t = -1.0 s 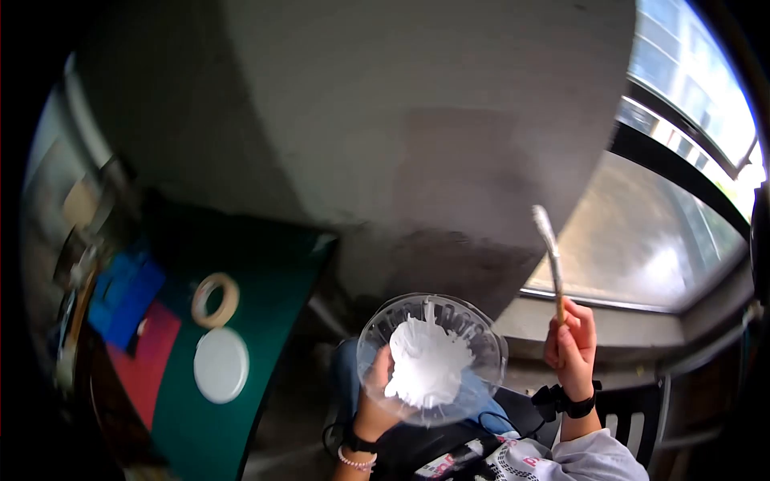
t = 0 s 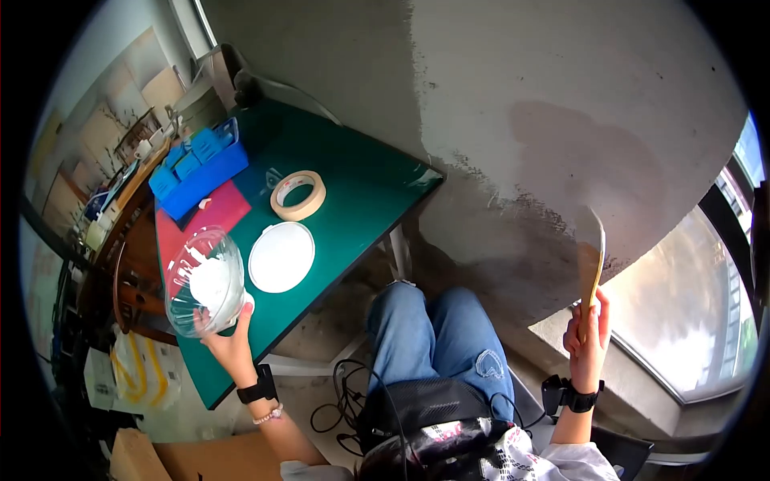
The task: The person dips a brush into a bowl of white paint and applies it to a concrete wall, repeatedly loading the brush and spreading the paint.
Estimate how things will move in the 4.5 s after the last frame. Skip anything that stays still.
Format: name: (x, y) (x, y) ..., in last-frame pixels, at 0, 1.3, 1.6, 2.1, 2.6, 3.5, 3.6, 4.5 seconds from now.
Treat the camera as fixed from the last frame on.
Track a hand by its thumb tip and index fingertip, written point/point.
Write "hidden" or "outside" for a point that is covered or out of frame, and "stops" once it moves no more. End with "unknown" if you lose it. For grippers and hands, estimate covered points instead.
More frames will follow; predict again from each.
clear glass bowl of white paint: (205, 283) (200, 302) (213, 315) (224, 326) (217, 294) (254, 303) (257, 304) (244, 293)
wooden-handled paintbrush: (590, 271) (544, 225) (471, 172) (510, 189) (657, 315) (589, 221) (497, 146) hidden
left hand: (244, 304)/(196, 304) (245, 322)/(238, 322) (225, 321)/(214, 319) (222, 324)/(229, 324) (236, 359)/(193, 295) unknown
right hand: (593, 305)/(592, 283) (542, 239)/(527, 255) (471, 186)/(468, 210) (515, 197)/(502, 223) (641, 321)/(622, 318) (570, 211)/(564, 216) (485, 149)/(481, 162) unknown

